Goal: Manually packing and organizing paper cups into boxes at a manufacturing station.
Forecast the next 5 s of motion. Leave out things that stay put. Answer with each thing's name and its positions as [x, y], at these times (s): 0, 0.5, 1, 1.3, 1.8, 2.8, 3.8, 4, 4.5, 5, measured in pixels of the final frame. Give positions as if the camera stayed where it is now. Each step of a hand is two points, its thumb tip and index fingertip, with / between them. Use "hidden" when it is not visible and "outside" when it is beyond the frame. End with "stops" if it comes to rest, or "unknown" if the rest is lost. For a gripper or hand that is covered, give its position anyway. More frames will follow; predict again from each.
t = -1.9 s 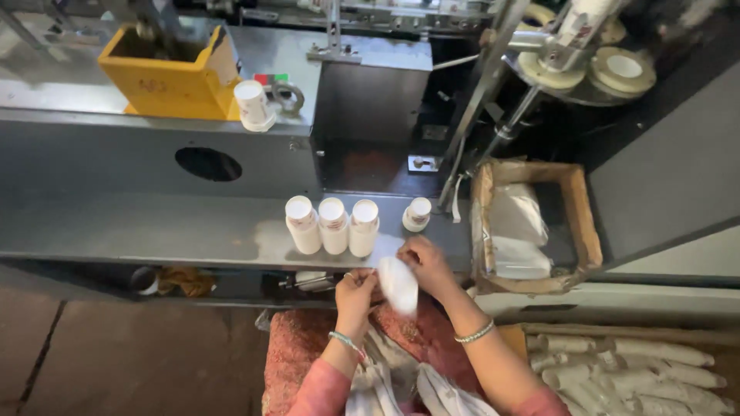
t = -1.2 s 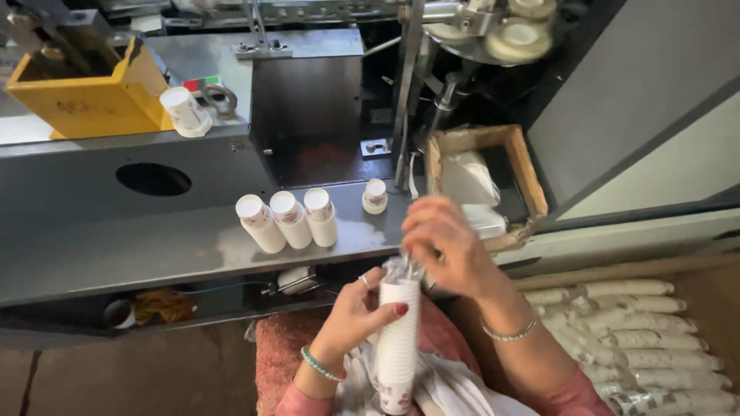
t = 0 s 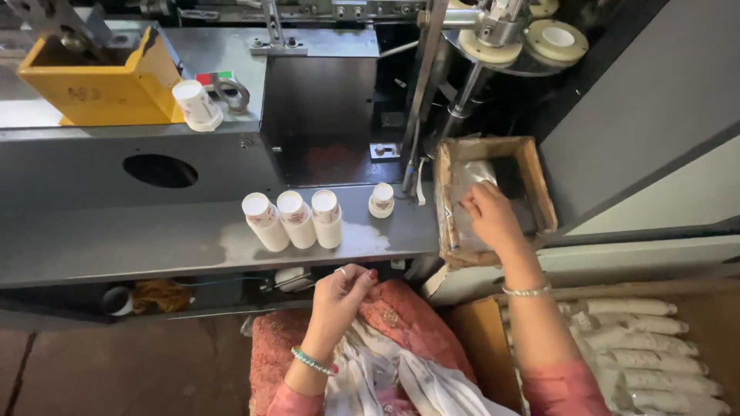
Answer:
tall white paper cup stack: [326, 220] [326, 220] [326, 220] [326, 220] [326, 220] [371, 309] hidden hidden hidden hidden
tall white paper cup stack: hidden hidden hidden hidden hidden outside outside outside [479, 90] [428, 161]
clear plastic sleeve: [474, 191] [439, 288] [415, 294] [422, 294] [411, 186] [411, 297] hidden hidden hidden hidden
left hand: [370, 274]/[374, 281] [403, 270]/[403, 272] [380, 270]/[382, 265] [390, 276]/[388, 288] [344, 213]/[350, 210] [402, 277]/[408, 266] [380, 219]/[375, 219] [395, 214]/[373, 195] [407, 224]/[393, 202] [406, 231]/[390, 208]
right hand: [467, 199]/[468, 196] [463, 286]/[457, 285] [405, 281]/[401, 276] [399, 279]/[401, 278] [404, 182]/[395, 180] [420, 248]/[416, 245] [590, 176]/[573, 168] [595, 26]/[603, 16] unknown

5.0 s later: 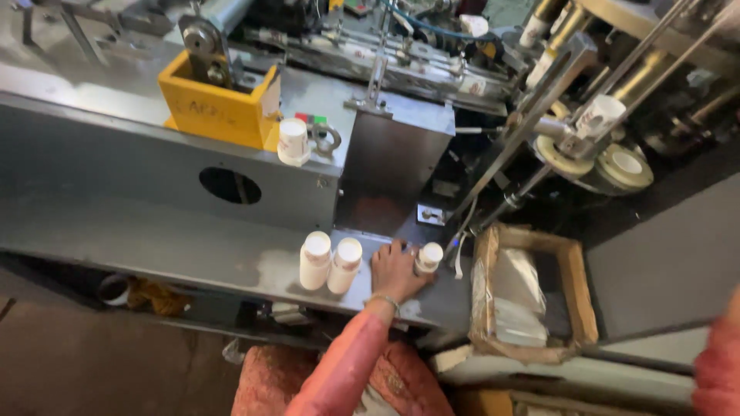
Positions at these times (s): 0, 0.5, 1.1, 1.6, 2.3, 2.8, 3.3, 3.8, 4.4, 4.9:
short paper cup stack: [428, 259] [414, 274] hidden hidden hidden hidden hidden hidden hidden hidden
tall white paper cup stack: [473, 218] [426, 261] [413, 270] [394, 260] [394, 248] [394, 248] [394, 248] [394, 248] [391, 260] [377, 270]
short paper cup stack: hidden hidden hidden hidden [627, 89] [632, 72] [651, 20] [382, 344] [357, 276] [333, 294]
left hand: [434, 279]/[418, 252] [420, 283]/[410, 258] [392, 298]/[390, 282] [361, 316]/[354, 322] [360, 318]/[352, 322] [363, 313]/[359, 310] [387, 304]/[388, 306] [386, 332]/[388, 342] [375, 277]/[381, 279] [384, 279]/[390, 292]
right hand: [644, 124]/[657, 74] [438, 268]/[422, 255] [400, 291]/[408, 272] [379, 283]/[396, 263] [651, 116]/[654, 116] unknown

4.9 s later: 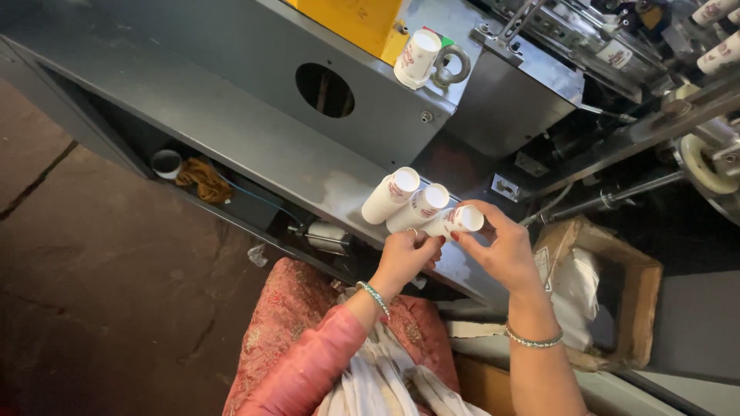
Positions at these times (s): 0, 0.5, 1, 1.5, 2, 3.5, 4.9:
tall white paper cup stack: [449, 224] [465, 217] [465, 217] [465, 217] [465, 217] [461, 241] hidden
short paper cup stack: [466, 220] [494, 238] [521, 216] stops
clear plastic sleeve: hidden hidden [556, 239] [544, 260] [513, 335] [456, 233] hidden
left hand: [440, 238]/[438, 252] [430, 264]/[424, 278] [408, 272]/[407, 285] [446, 269]/[449, 272] [489, 279]/[483, 286] [425, 233]/[426, 233] [399, 184]/[387, 176]
right hand: [456, 234]/[462, 206] [486, 242]/[500, 227] [536, 253]/[547, 250] [561, 260]/[561, 251] [560, 308]/[536, 312] [460, 225]/[458, 213] [553, 328]/[552, 320]

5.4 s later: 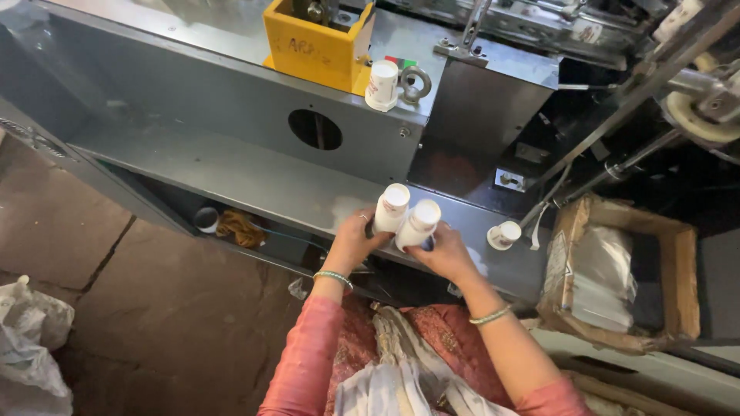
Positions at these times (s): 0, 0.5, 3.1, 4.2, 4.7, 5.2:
bundle of printed plastic bags: hidden hidden [483, 370] [483, 370] [484, 375] [555, 378]
right hand: [407, 245]/[416, 225] [413, 252]/[419, 232] outside [520, 382]/[517, 370] [516, 381]/[525, 375] [568, 386]/[573, 378]

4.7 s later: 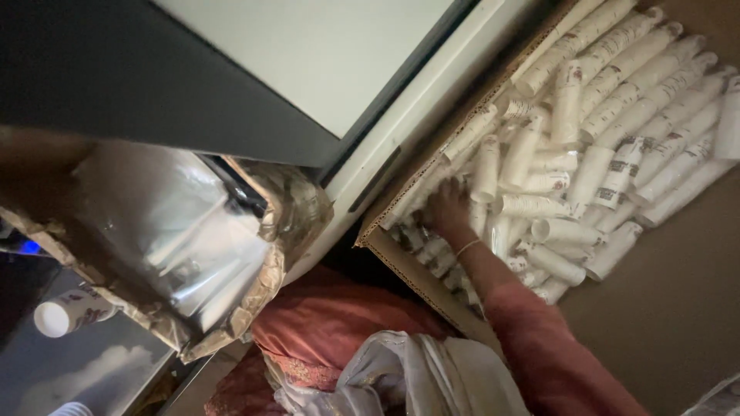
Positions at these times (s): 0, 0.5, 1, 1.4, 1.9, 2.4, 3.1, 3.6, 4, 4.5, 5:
bundle of printed plastic bags: [414, 229] [444, 189] [299, 306] [256, 406] outside outside outside outside outside outside outside
right hand: [430, 216]/[433, 201] [446, 201]/[446, 186] [286, 381]/[280, 358] outside outside outside outside outside outside outside outside

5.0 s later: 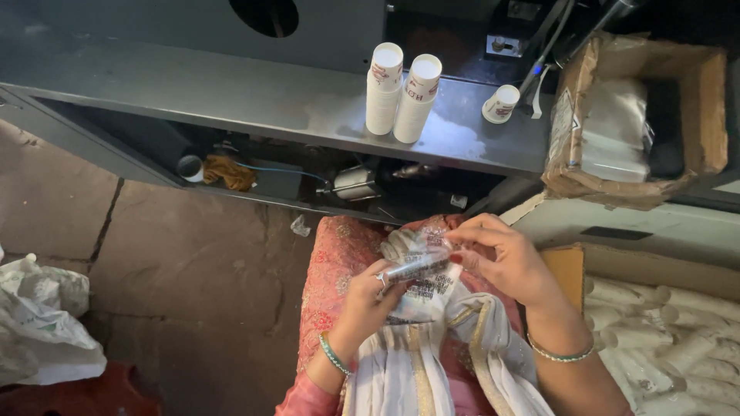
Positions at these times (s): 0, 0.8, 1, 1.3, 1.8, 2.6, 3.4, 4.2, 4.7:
bundle of printed plastic bags: [420, 281] [420, 288] [420, 288] [423, 285] [433, 284] [432, 281] [433, 282] [419, 232] [417, 246]
left hand: [405, 287]/[410, 272] [396, 290]/[406, 275] [397, 288]/[402, 279] [404, 289]/[397, 286] [414, 289]/[408, 283] [415, 284]/[416, 273] [421, 282]/[420, 274] [408, 233]/[416, 233] [400, 236]/[404, 237]
right hand: [457, 260]/[450, 238] [459, 289]/[463, 281] [455, 292]/[451, 283] [450, 279]/[462, 277] [471, 243]/[475, 231] [448, 284]/[447, 276] [455, 271]/[458, 269] [486, 255]/[477, 262] [464, 273]/[476, 275]

